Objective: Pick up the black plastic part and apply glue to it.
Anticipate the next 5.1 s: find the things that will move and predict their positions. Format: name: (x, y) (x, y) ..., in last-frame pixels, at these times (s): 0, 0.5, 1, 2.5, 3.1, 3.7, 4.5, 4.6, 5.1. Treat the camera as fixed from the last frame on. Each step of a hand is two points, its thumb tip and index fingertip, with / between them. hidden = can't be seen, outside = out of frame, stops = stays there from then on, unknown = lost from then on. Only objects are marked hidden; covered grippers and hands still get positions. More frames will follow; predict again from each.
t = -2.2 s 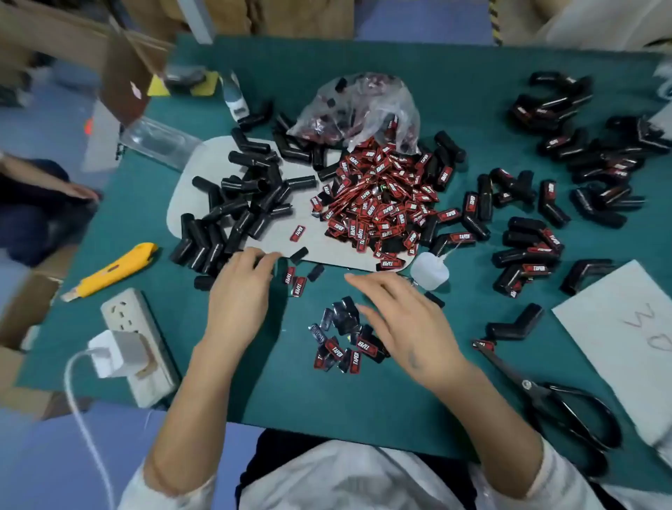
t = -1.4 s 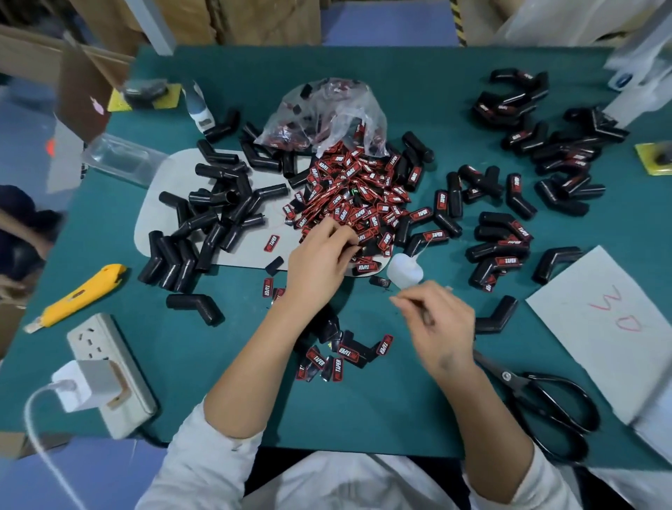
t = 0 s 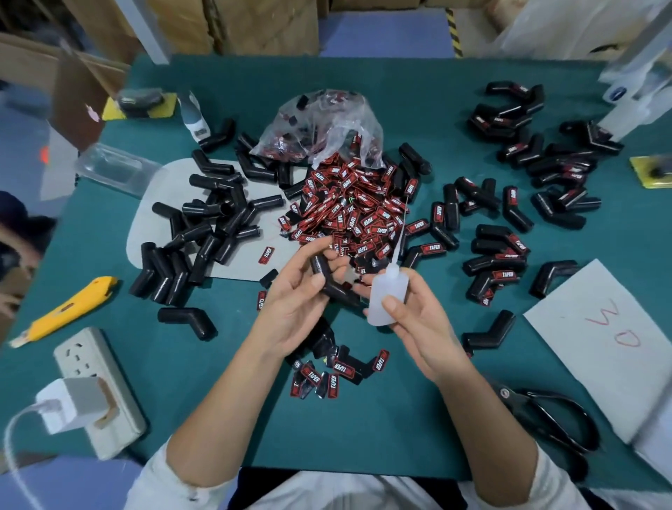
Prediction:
black angled plastic part: (332, 286) (343, 300) (333, 290) (326, 268) stops
white glue bottle with needle tip: (387, 294) (389, 295) (423, 284) (441, 295) (437, 301) stops
left hand: (328, 276)/(334, 244) (334, 291)/(354, 284) (337, 293)/(334, 255) (322, 279)/(324, 248) (323, 275)/(320, 247) (324, 280)/(326, 249) stops
right hand: (380, 294)/(379, 277) (382, 287)/(383, 271) (419, 282)/(425, 262) (428, 300)/(444, 278) (431, 300)/(443, 281) (430, 300)/(440, 290) stops

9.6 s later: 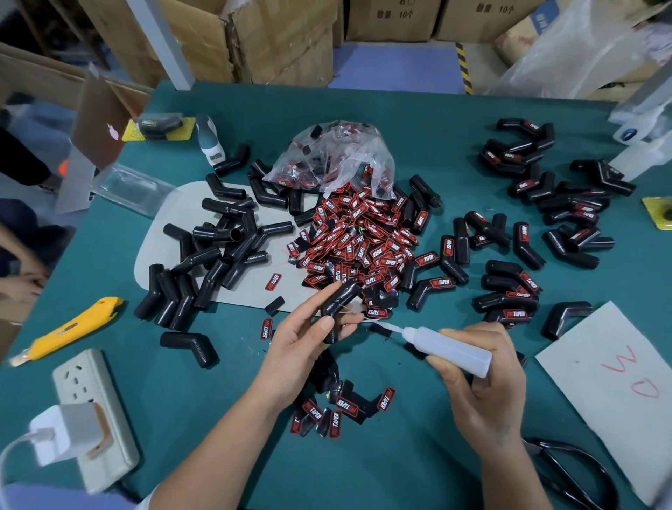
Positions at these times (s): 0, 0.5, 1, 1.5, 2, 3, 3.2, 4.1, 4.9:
white glue bottle with needle tip: (449, 351) (448, 351) (448, 351) (453, 350) (457, 350) (467, 346) stops
right hand: (442, 344)/(447, 332) (442, 345)/(448, 333) (442, 346)/(447, 337) (448, 345)/(452, 334) (452, 343)/(457, 333) (461, 340)/(462, 330) stops

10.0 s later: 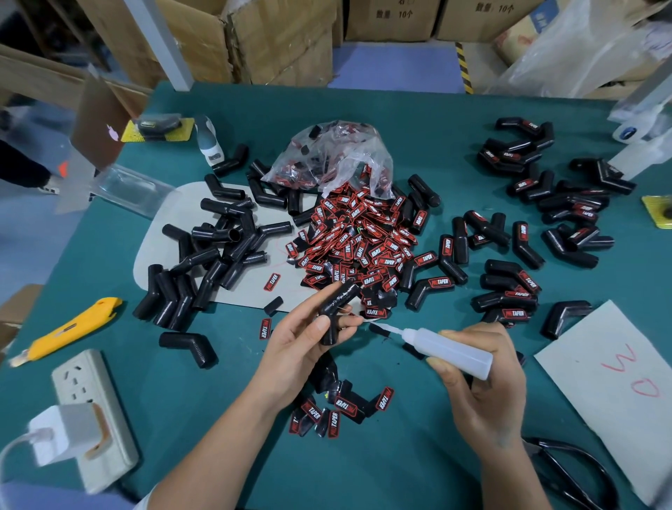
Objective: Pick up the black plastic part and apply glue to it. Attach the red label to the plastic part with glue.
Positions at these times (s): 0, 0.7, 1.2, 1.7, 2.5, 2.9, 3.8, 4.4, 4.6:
black angled plastic part: (332, 305) (332, 304) (335, 304) (335, 304) (335, 304) (329, 303) (328, 299) (308, 296) (311, 298)
white glue bottle with needle tip: (450, 352) (467, 350) (465, 347) (461, 349) (466, 347) (477, 345) (450, 312) stops
left hand: (331, 309)/(338, 282) (332, 313)/(335, 281) (334, 313)/(337, 282) (333, 313)/(334, 282) (333, 312)/(335, 282) (327, 310)/(333, 280) (322, 311)/(324, 292) (309, 306)/(305, 288) (310, 306)/(309, 289)
right hand: (444, 347)/(447, 335) (459, 345)/(464, 334) (457, 341)/(461, 330) (453, 344)/(458, 333) (460, 341)/(459, 332) (469, 340)/(474, 328) (460, 311)/(486, 289) (356, 324)/(361, 323) (360, 327)/(366, 327)

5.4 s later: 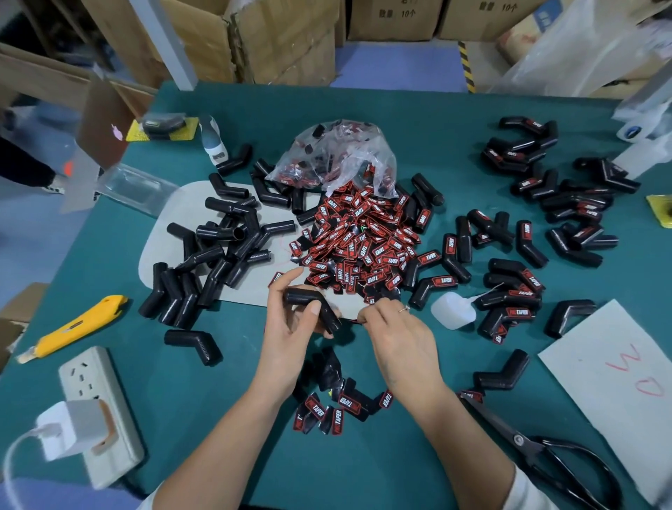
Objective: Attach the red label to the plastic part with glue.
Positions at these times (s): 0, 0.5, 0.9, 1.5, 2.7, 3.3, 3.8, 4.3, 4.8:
black angled plastic part: (316, 302) (322, 301) (325, 301) (330, 305) (336, 308) (342, 314) stops
small red label: (354, 321) (367, 316) (369, 316) (363, 315) (359, 328) (359, 332) stops
left hand: (316, 298)/(302, 269) (318, 300)/(307, 269) (322, 300)/(311, 271) (327, 305)/(323, 277) (338, 311)/(338, 282) (345, 321)/(347, 289) stops
right hand: (383, 339)/(371, 325) (383, 322)/(372, 312) (374, 317)/(372, 315) (370, 316)/(374, 308) (361, 331)/(361, 326) (359, 331)/(362, 338) stops

